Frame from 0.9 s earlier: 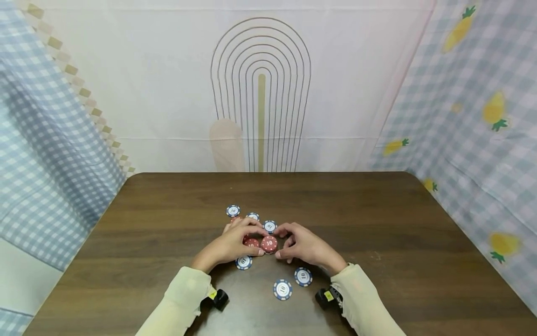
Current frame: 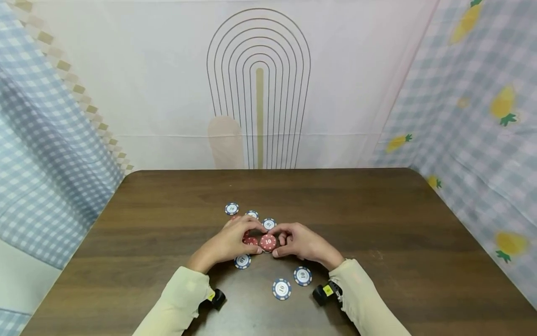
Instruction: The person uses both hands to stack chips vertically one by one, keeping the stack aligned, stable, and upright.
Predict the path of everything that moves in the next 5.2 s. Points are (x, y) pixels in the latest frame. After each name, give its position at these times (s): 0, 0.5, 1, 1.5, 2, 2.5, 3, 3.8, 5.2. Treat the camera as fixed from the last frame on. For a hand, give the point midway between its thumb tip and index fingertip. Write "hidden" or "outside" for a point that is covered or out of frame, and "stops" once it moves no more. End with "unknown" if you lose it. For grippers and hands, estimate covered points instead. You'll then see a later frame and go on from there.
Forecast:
blue and white poker chip: (303, 275) (303, 275) (303, 275) (303, 275) (303, 277) (300, 272) (296, 257) (277, 242) (269, 241)
right hand: (272, 246) (278, 245) (293, 256) (299, 273) (301, 277) (299, 273) (294, 257) (275, 244) (275, 244)

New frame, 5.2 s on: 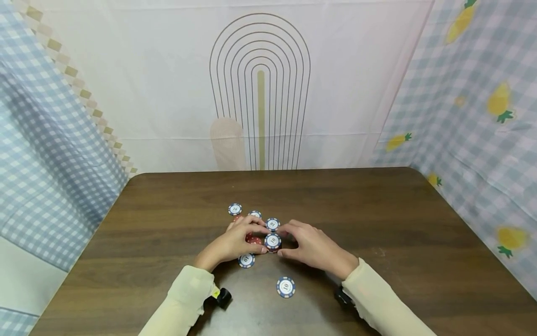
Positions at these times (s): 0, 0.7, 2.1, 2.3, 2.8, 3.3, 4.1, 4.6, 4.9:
blue and white poker chip: (285, 287) (285, 287) (287, 287) (287, 287) (288, 287) (287, 277) (287, 255) (288, 242) (283, 239)
right hand: (279, 243) (287, 248) (288, 290) (289, 290) (290, 288) (287, 279) (287, 255) (289, 244) (282, 242)

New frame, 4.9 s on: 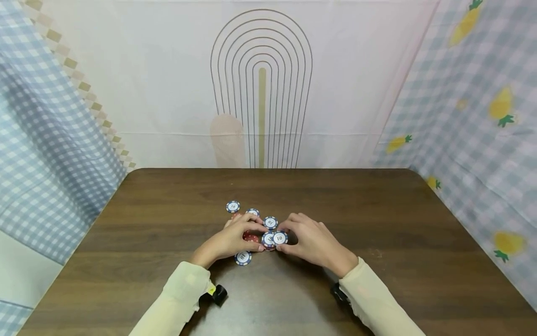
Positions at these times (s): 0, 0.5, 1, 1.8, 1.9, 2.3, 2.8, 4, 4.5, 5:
blue and white poker chip: (280, 238) (272, 239) stops
right hand: (279, 241) (271, 240) (270, 238) (271, 242) (272, 243) (277, 239) (279, 220) (272, 224) (277, 221) (280, 226)

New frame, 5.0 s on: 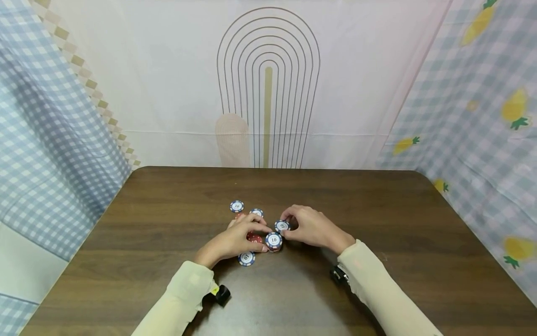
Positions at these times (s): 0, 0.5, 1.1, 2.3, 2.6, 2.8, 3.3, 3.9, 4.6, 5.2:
blue and white poker chip: (282, 227) (280, 234) (275, 239) stops
left hand: (271, 241) (271, 241) (271, 240) (271, 241) (271, 241) (271, 240) (271, 240) (268, 238) (246, 240) (248, 257)
right hand: (284, 227) (282, 236) (276, 240) (283, 235) (281, 244) (280, 244) (275, 244) stops

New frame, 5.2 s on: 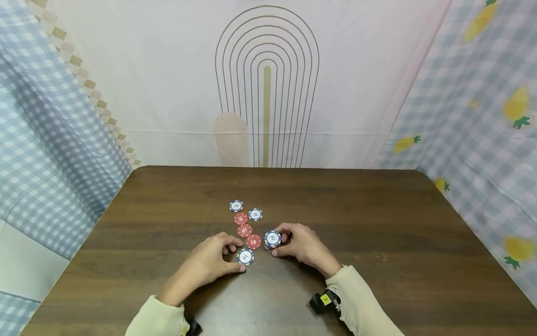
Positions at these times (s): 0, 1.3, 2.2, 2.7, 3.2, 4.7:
blue and white poker chip: (245, 257) (246, 256) (264, 235) (270, 236) stops
left hand: (247, 257) (246, 258) (263, 238) (270, 238) (272, 239) (254, 238)

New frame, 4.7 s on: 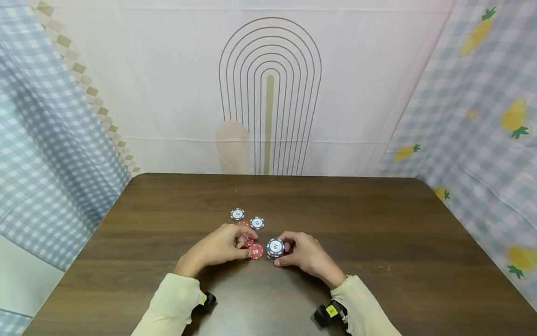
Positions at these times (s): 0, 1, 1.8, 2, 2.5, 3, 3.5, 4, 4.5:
red poker chip: (255, 251) (255, 255) (256, 249) (260, 244) (271, 244) (274, 244) stops
left hand: (256, 247) (256, 256) (256, 252) (259, 248) (271, 245) (275, 244) (275, 245) (276, 240) (255, 232)

